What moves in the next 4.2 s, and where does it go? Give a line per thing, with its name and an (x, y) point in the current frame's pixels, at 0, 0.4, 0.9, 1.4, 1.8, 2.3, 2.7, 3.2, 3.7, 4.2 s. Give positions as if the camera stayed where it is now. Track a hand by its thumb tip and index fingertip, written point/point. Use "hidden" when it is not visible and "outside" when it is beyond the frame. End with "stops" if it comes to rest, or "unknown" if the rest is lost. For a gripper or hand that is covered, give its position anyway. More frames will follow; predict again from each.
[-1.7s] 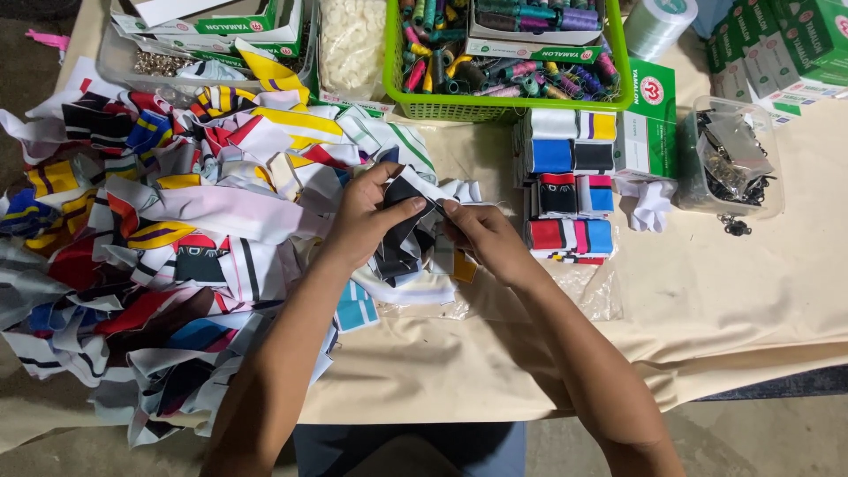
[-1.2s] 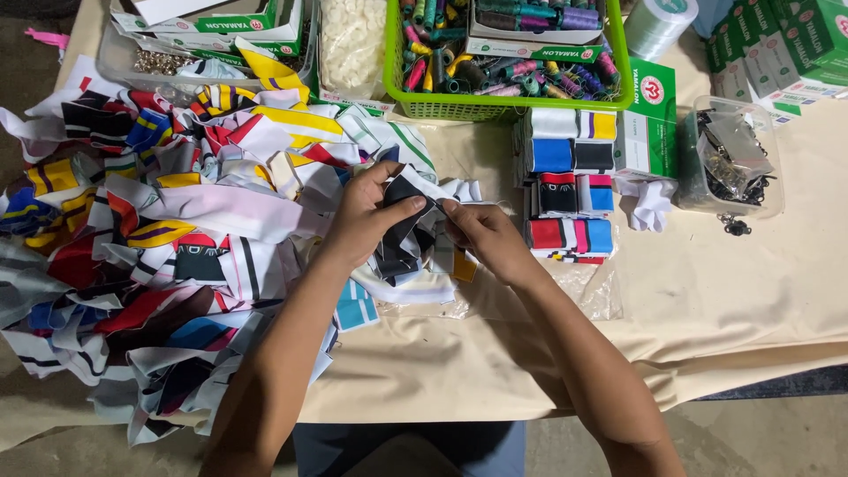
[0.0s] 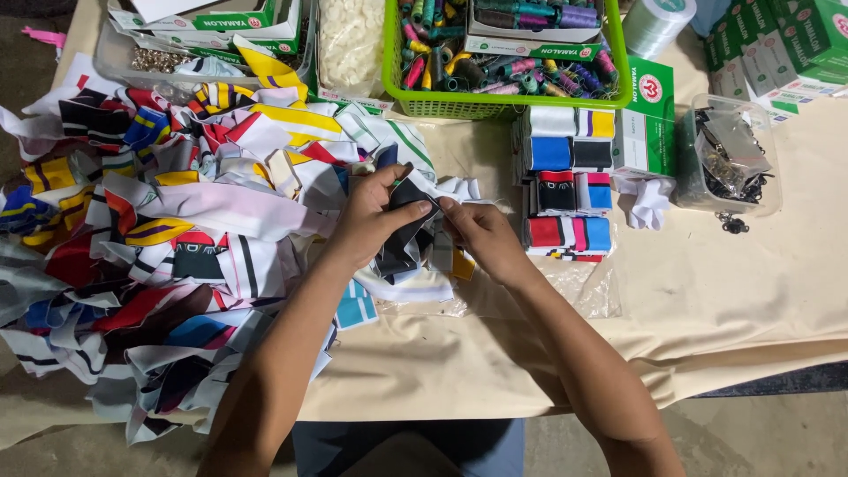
white fabric strip: (425, 184) (426, 186) (427, 185) (430, 188) (434, 181) (432, 184) (451, 185) stops
left hand: (437, 205)/(431, 181) (440, 210)/(436, 183) (440, 213)/(438, 186) (442, 212)/(439, 188) (423, 189)/(425, 173) (432, 207)/(432, 168) (435, 211)/(445, 175) (434, 214)/(445, 167) (431, 211)/(441, 168) (434, 205)/(444, 173)

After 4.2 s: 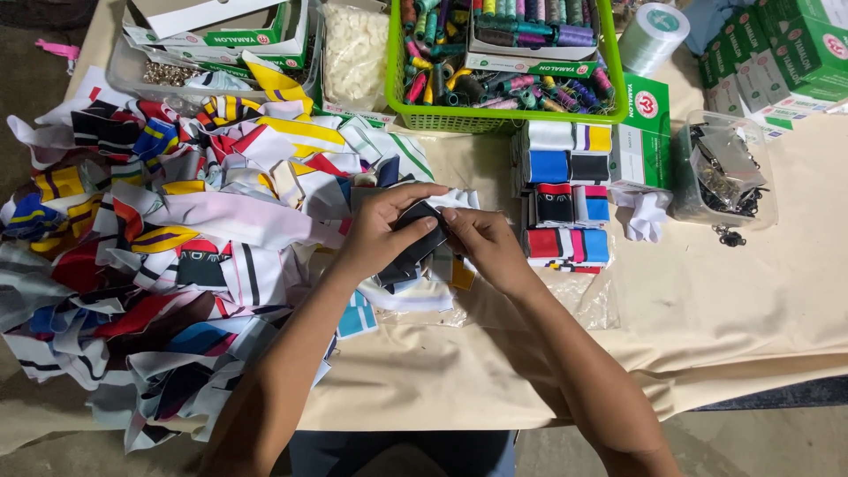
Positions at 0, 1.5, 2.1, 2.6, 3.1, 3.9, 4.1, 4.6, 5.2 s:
black thread snips: (443, 213) (444, 210) (444, 211) (445, 211) (443, 210) (441, 211) (437, 216) (471, 199) (574, 155)
black fabric strip: (416, 241) (417, 236) (416, 236) (417, 236) (419, 238) (418, 243) (414, 249) (411, 249) (408, 259)
white fabric strip: (450, 201) (452, 197) (451, 197) (451, 197) (454, 196) (455, 201) (453, 201) (452, 207) (512, 189)
left hand: (436, 218)/(446, 187) (433, 219)/(441, 184) (433, 218)/(440, 183) (432, 219)/(438, 183) (436, 223)/(443, 185) (438, 229)/(447, 190) (440, 233)/(451, 192) (437, 233)/(446, 185) (470, 260)/(457, 265)
right hand: (445, 205)/(450, 252) (446, 207)/(443, 245) (446, 205)/(445, 246) (449, 206)/(447, 245) (446, 205)/(439, 242) (448, 208)/(449, 246) (443, 212)/(446, 250) (438, 215)/(449, 216) (534, 161)/(536, 176)

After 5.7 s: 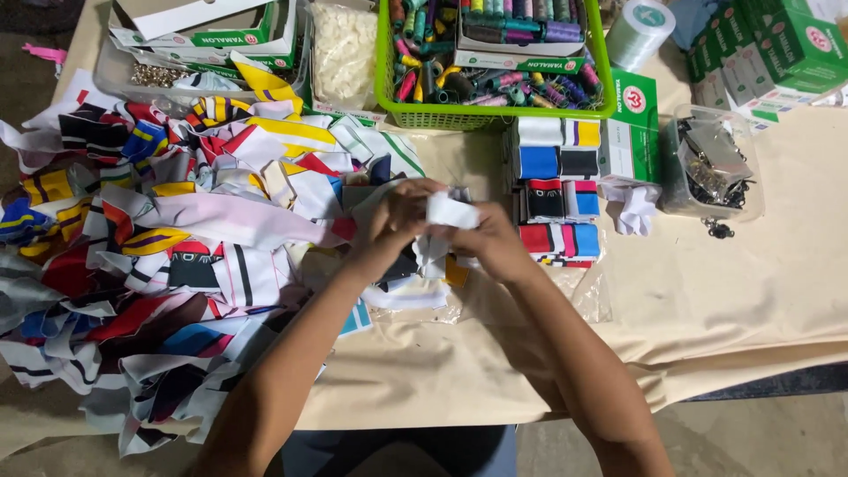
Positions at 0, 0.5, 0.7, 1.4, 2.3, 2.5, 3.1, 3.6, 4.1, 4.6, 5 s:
black thread snips: (550, 160) (535, 169) (476, 212) (501, 195) (482, 225) (539, 177) (472, 230) (496, 198) (504, 198) (507, 214) (515, 190)
white fabric strip: (450, 213) (487, 184) (441, 211) (471, 195) (441, 219) (478, 178) (421, 227) (454, 208) (464, 192) (464, 221) (476, 185)
left hand: (429, 219)/(439, 191) (426, 205)/(436, 213) (416, 201)/(423, 196) (457, 242)/(464, 228) (427, 212)/(428, 203) (444, 231)/(449, 244) (390, 175)/(407, 164) (434, 233)/(423, 184) (451, 236)/(450, 245) (436, 230)/(430, 247) (434, 243)/(442, 261)
right hand: (435, 233)/(440, 237) (507, 171)/(490, 195) (443, 215)/(447, 213) (484, 197)/(489, 179) (441, 234)/(460, 248) (494, 177)/(500, 176) (436, 244)/(451, 251) (459, 208)/(474, 234) (488, 199)/(493, 198) (473, 232)/(478, 241) (508, 197)/(507, 189)

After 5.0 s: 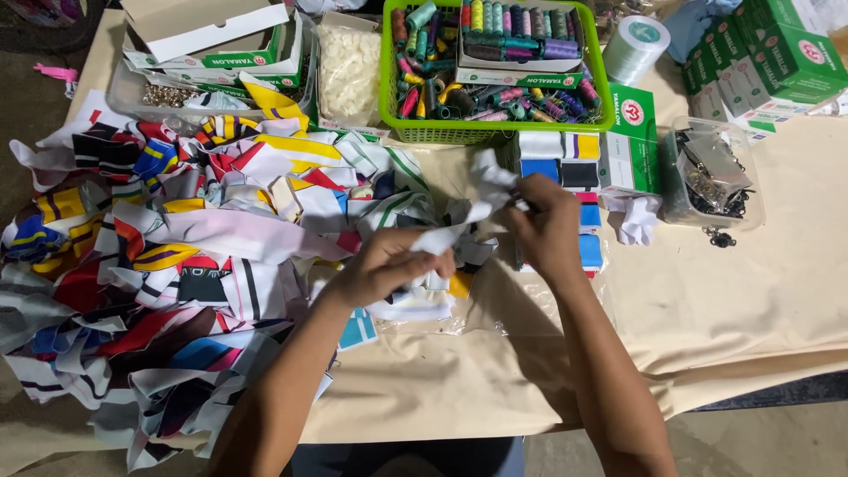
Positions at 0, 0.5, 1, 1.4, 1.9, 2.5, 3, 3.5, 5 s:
black thread snips: (518, 203) (512, 219) (517, 217) (511, 202) (491, 226) (514, 194) (454, 230) (561, 209) hidden
black fabric strip: (404, 279) (404, 279) (404, 279) (404, 279) (404, 279) (404, 279) (404, 279) (404, 279) (433, 247)
white fabric strip: (480, 199) (466, 221) (475, 223) (474, 193) (448, 228) (472, 194) (434, 234) (515, 200) (635, 220)
left hand: (439, 256)/(447, 274) (437, 232)/(442, 247) (451, 230)/(457, 214) (452, 256)/(449, 264) (414, 194)/(445, 214) (435, 232)/(441, 229) (444, 232)/(417, 218) (443, 231)/(429, 229) (432, 286)/(434, 288)
right hand: (511, 209)/(510, 201) (476, 222)/(475, 231) (473, 221)/(479, 240) (505, 206)/(500, 203) (456, 231)/(468, 249) (490, 192)/(491, 213) (445, 240)/(450, 256) (541, 215)/(540, 197) (486, 176)/(473, 179)

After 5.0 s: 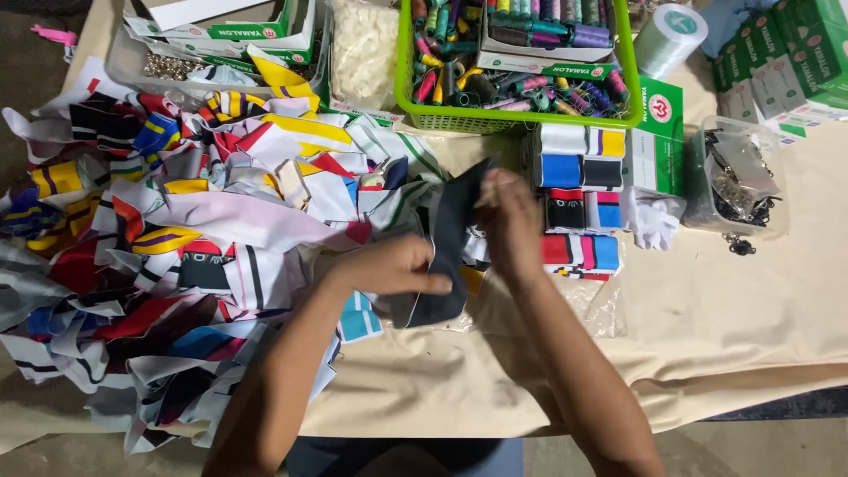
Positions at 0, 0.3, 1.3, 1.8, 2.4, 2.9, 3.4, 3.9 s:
black fabric strip: (445, 248) (415, 232) (407, 244) (416, 239) (446, 228) (440, 218) (442, 241) (436, 239)
left hand: (438, 282)/(441, 285) (399, 183)/(397, 195) (378, 169)/(395, 156) (424, 207)/(430, 165) (429, 218)/(412, 217) (434, 210)/(435, 214) (442, 213)/(440, 231) (441, 211)/(442, 231)
right hand: (503, 171)/(488, 174) (429, 235)/(414, 242) (436, 293)/(429, 292) (491, 199)/(481, 203) (454, 213)/(447, 207) (459, 210)/(464, 187) (446, 231)/(442, 229) (450, 220)/(450, 224)

